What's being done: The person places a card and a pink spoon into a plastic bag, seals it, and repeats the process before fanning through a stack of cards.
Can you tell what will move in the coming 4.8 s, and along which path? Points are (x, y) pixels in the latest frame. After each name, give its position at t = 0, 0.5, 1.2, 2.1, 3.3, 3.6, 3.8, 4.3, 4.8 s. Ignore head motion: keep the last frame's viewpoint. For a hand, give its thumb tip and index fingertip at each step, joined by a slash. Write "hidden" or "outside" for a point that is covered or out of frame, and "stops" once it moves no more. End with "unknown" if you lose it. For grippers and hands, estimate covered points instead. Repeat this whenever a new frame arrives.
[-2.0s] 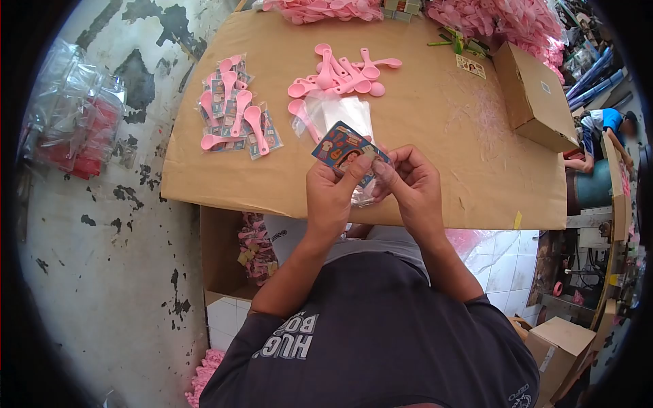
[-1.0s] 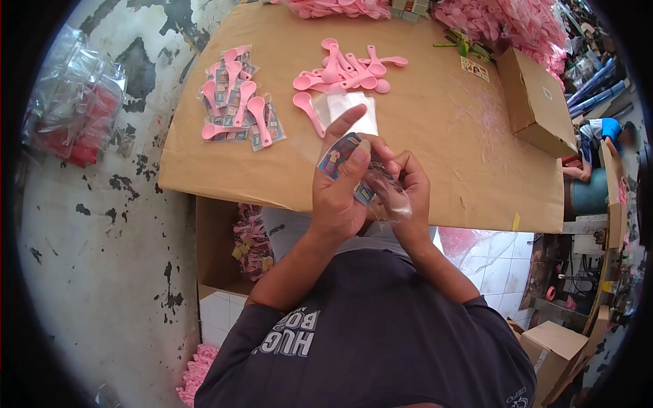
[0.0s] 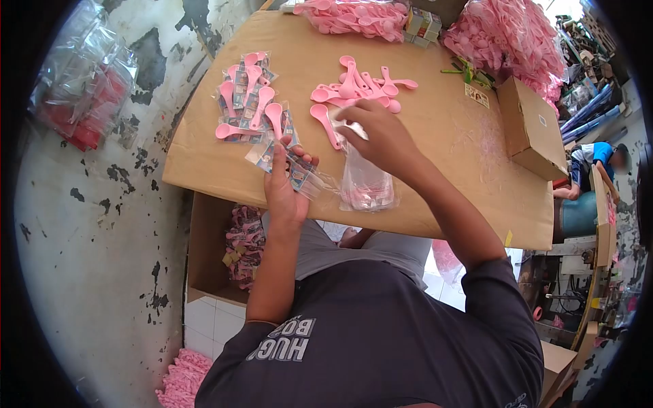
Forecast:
printed picture card: (283, 163) (283, 166) (282, 167) (308, 144) (342, 179) (366, 185) (378, 184) (374, 206) (378, 207)
clear plastic bag: (291, 169) (290, 172) (291, 172) (317, 149) (345, 192) (363, 202) (382, 190) (376, 203) (381, 202)
pink plastic spoon: (325, 122) (300, 127) (356, 102) (377, 201) (334, 170) (353, 172) hidden hidden hidden
left hand: (275, 144)/(288, 136) (275, 145)/(289, 136) (273, 145)/(288, 135) (291, 124)/(311, 108) (348, 158)/(368, 145) (345, 167)/(371, 162) (359, 166)/(367, 146) (369, 181)/(369, 165) (390, 186)/(384, 148)
right hand: (342, 129)/(345, 118) (308, 130)/(315, 116) (362, 124)/(372, 122) (395, 214)/(392, 210) (400, 194)/(399, 181) (388, 203)/(387, 198) (401, 196)/(406, 173) (386, 198)/(403, 151) (405, 166)/(413, 149)

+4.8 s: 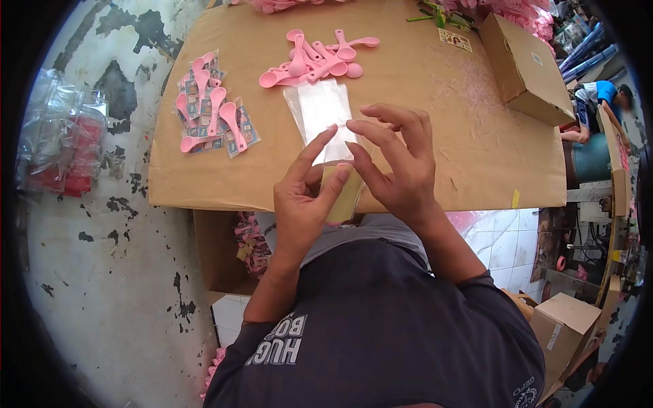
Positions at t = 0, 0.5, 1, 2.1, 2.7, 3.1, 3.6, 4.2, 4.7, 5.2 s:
printed picture card: (341, 193) (342, 195) (324, 189) (335, 205) (289, 154) (220, 139) stops
clear plastic bag: (341, 188) (343, 177) (326, 189) (334, 206) (288, 154) (220, 139) stops
clear plastic bag: hidden hidden hidden hidden hidden hidden (310, 129) (284, 110) (269, 110) (246, 136)
bunch of pink plastic spoons: (316, 59) (316, 59) (316, 59) (316, 59) (316, 59) (316, 59) (309, 61) (345, 50) (354, 56) (358, 58)
left hand: (346, 169)/(331, 127) (347, 186)/(335, 138) (316, 165)/(316, 151) (295, 186)/(298, 182) (275, 168)/(270, 150) (229, 146)/(229, 135) (318, 140)/(295, 143) (295, 136)/(291, 144) (286, 134)/(287, 135) (254, 136)/(250, 132)
right hand: (357, 143)/(358, 122) (357, 134)/(351, 124) (376, 142)/(369, 140) (348, 172)/(342, 174) (347, 167)/(347, 131) (393, 138)/(397, 131) (282, 79)/(278, 58) (311, 60)/(305, 40) (330, 72)/(325, 62) (348, 114)/(339, 104)

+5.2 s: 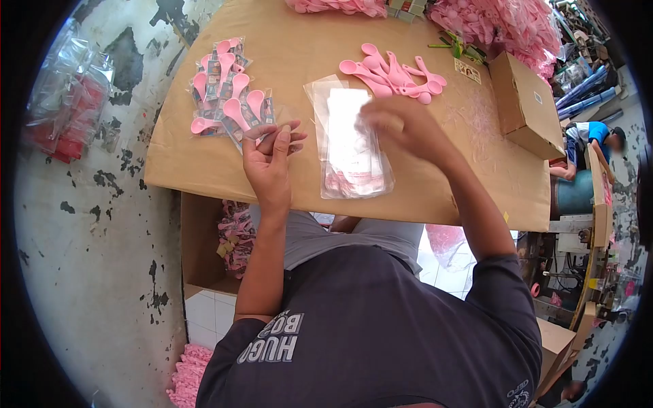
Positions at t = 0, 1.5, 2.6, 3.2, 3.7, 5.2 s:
clear plastic bag: (273, 126) (291, 120) (295, 126) (290, 128) (295, 127) (301, 136)
bunch of pink plastic spoons: (393, 74) (388, 75) (379, 58) stops
banded stack of cards: (407, 6) (407, 6) (407, 6) outside (419, 13) (476, 122)
left hand: (282, 128)/(277, 123) (307, 137)/(289, 112) (312, 137)/(301, 117) (310, 133)/(292, 110) (308, 132)/(292, 111) (306, 134)/(298, 117)
right hand: (374, 123)/(367, 113) (377, 87)/(392, 55) (389, 29)/(408, 15) outside (416, 21)/outside (474, 148)/(485, 105)

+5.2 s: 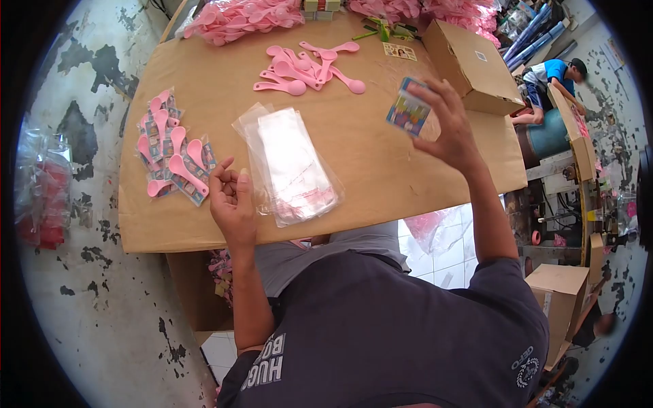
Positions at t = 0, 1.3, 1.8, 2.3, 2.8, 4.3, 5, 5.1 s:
banded stack of cards: (410, 106) (368, 152) (362, 168) (366, 157) (379, 156) (389, 154) (388, 153) (395, 156)
left hand: (243, 172)/(233, 158) outside outside outside/(225, 373) (328, 192)/(322, 165) (381, 184)/(352, 139) (378, 179)/(344, 138) (372, 172)/(336, 131)
right hand: (418, 132)/(415, 86) (362, 160)/(377, 114) (367, 167)/(370, 120) (366, 158)/(366, 125) (380, 164)/(386, 136) (391, 174)/(407, 139) (395, 158)/(397, 139) (403, 156)/(402, 137)

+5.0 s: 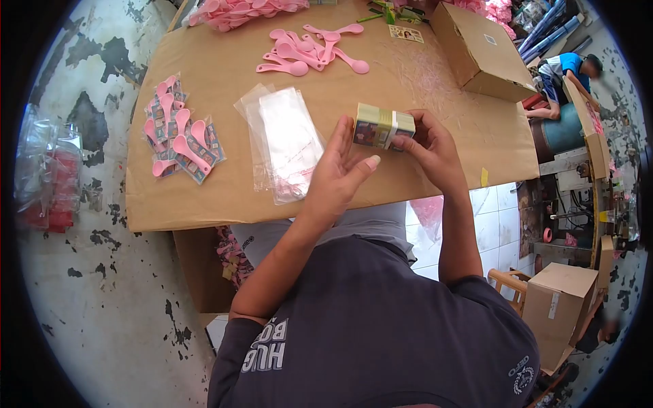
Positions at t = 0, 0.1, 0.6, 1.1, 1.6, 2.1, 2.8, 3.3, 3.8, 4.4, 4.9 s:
banded stack of cards: (384, 128) (388, 128) (337, 139) (308, 136) (284, 127) (319, 142) (258, 130) (303, 147) (376, 138) (375, 141) (360, 139)
left hand: (376, 156)/(344, 115) (368, 148)/(334, 108) (354, 163)/(339, 107) (332, 147)/(297, 103) (298, 132)/(266, 104) (337, 153)/(310, 117) (257, 141)/(248, 124) (298, 172)/(293, 128) (350, 154)/(338, 112) (361, 152)/(359, 125) (339, 119)/(343, 108)
right hand: (396, 136)/(399, 117) (402, 133)/(402, 115) (365, 154)/(356, 107) (352, 116)/(320, 87) (360, 174)/(333, 124) (373, 115)/(326, 88) (348, 174)/(330, 155) (319, 161)/(313, 123) (386, 149)/(386, 122) (387, 154)/(390, 122) (377, 142)/(381, 120)

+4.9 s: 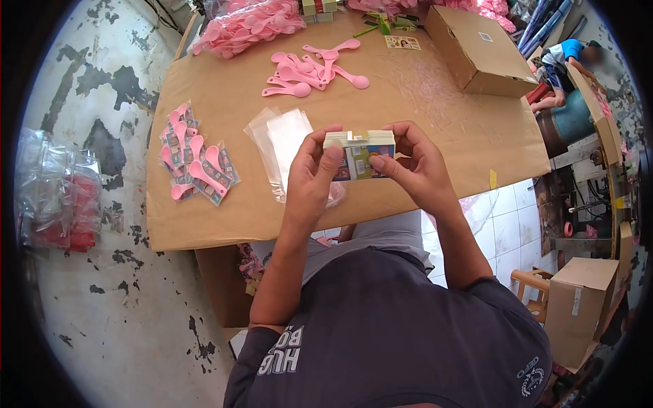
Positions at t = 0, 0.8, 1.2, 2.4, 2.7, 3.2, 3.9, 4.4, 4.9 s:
banded stack of cards: (359, 155) (336, 195) (332, 206) (308, 179) (323, 173) (325, 174) (300, 172) (291, 175) (308, 169)
left hand: (337, 139)/(342, 127) (296, 150)/(322, 167) (300, 154)/(324, 176) (254, 173)/(291, 165) (313, 187)/(306, 157) (341, 184)/(318, 148) (320, 186)/(281, 150) (310, 183)/(267, 152) (293, 181)/(286, 154)
right hand: (375, 157)/(379, 135) (338, 214)/(334, 165) (344, 206)/(345, 188) (329, 202)/(330, 156) (347, 183)/(341, 146) (346, 184)/(337, 134) (373, 214)/(358, 145) (358, 276)/(337, 164) (324, 192)/(329, 154)

